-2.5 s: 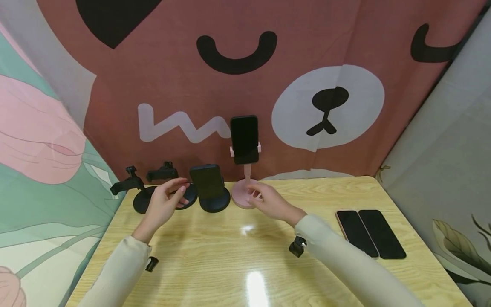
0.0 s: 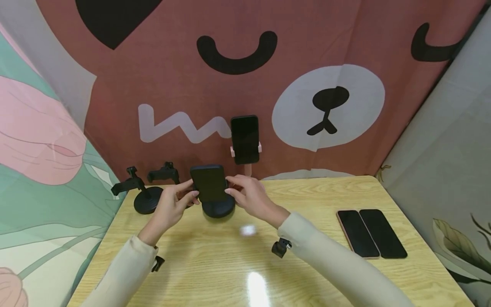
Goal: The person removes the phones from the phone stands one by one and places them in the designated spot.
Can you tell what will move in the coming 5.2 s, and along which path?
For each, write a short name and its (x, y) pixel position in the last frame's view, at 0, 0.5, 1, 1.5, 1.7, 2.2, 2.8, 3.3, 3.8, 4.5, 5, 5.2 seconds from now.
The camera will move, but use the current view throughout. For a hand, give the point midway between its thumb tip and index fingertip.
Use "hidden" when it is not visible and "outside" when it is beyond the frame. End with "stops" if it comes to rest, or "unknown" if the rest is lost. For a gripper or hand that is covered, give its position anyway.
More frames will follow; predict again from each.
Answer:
black phone stand with round base: (217, 202) (224, 214) (233, 226) (244, 236) (248, 238) (252, 239) (252, 238) (251, 238) (249, 242) (241, 241) (240, 239) (239, 232)
dark blue-edged smartphone: (210, 184) (219, 193) (230, 202) (244, 213) (247, 216) (252, 220) (255, 226) (254, 226) (249, 226) (246, 221) (249, 217) (249, 217)
left hand: (198, 187) (205, 196) (217, 207) (231, 217) (235, 220) (240, 223) (243, 229) stops
right hand: (227, 185) (237, 193) (246, 206) (259, 216) (263, 218) (268, 223) (270, 230) (272, 219) (243, 231) (224, 226) (228, 230) (230, 227)

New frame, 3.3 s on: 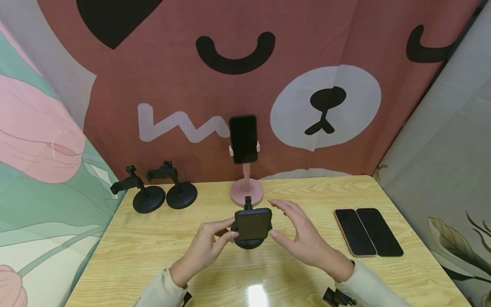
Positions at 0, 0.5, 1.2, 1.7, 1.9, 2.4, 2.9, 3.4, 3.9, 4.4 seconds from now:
black phone stand with round base: (249, 236) (247, 240) (240, 239) (238, 236) (237, 230) (237, 229) (237, 239) stops
dark blue-edged smartphone: (252, 224) (247, 224) (244, 220) (247, 214) (247, 214) (248, 213) hidden hidden hidden hidden
right hand: (270, 217) (241, 229) (222, 224) (226, 228) (228, 225) (231, 221) (234, 218) stops

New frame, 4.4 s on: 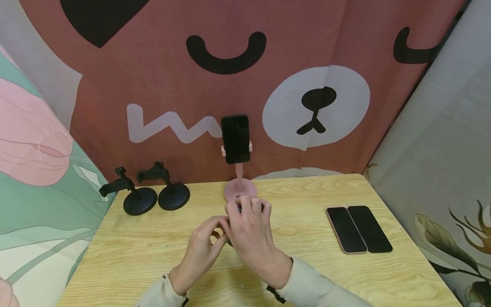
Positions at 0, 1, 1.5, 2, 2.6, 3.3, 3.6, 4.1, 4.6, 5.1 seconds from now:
dark blue-edged smartphone: hidden hidden hidden hidden (245, 211) (245, 212) (246, 214) (238, 217) (236, 221) (235, 223)

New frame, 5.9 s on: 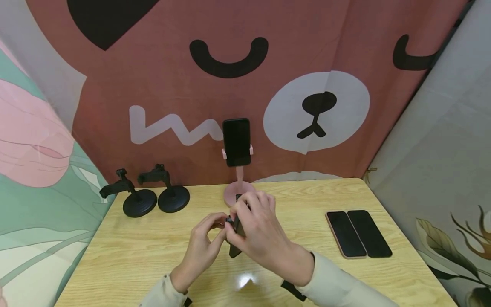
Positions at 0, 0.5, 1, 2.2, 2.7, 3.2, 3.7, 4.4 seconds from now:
black phone stand with round base: (232, 227) (240, 225) (241, 224) (242, 224) (242, 225) (238, 223) (233, 217) (222, 206)
dark blue-edged smartphone: (239, 232) (257, 231) (275, 228) (294, 226) (294, 228) (294, 229) (295, 231) (298, 233)
left hand: (232, 224) (232, 223) (234, 223) (236, 221) (235, 221) (231, 214) (223, 206) (209, 193)
right hand: (232, 220) (250, 218) (269, 214) (287, 212) stops

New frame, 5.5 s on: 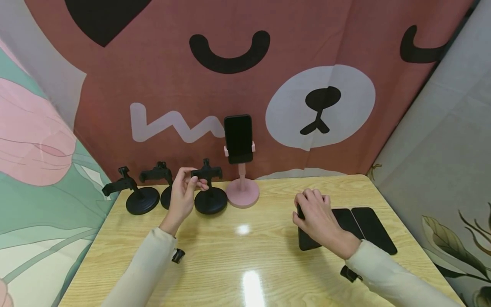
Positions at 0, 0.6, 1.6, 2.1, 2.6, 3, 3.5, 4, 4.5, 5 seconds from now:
dark blue-edged smartphone: (308, 231) (317, 229) (326, 233) stops
left hand: (199, 173) (199, 173) (193, 176) (194, 177) (194, 177) (194, 177) (194, 177) (193, 177) (189, 183) (191, 190)
right hand: (298, 212) (305, 210) (309, 215) (309, 214) (308, 217) (306, 218) (305, 218) (306, 218) (307, 211) (304, 205)

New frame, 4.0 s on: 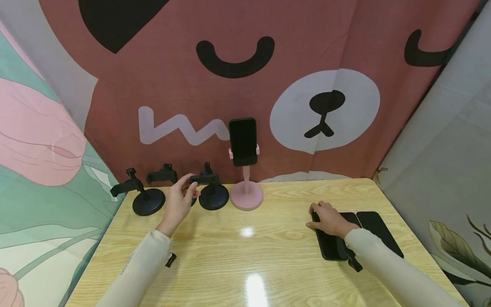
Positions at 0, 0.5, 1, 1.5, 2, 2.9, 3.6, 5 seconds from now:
left hand: (198, 178) (194, 185) (196, 191) (211, 197) (229, 194) (231, 166) (228, 153) (233, 150)
right hand: (310, 221) (311, 214) (308, 208) (292, 208) (276, 205) (268, 177) (265, 158) (260, 148)

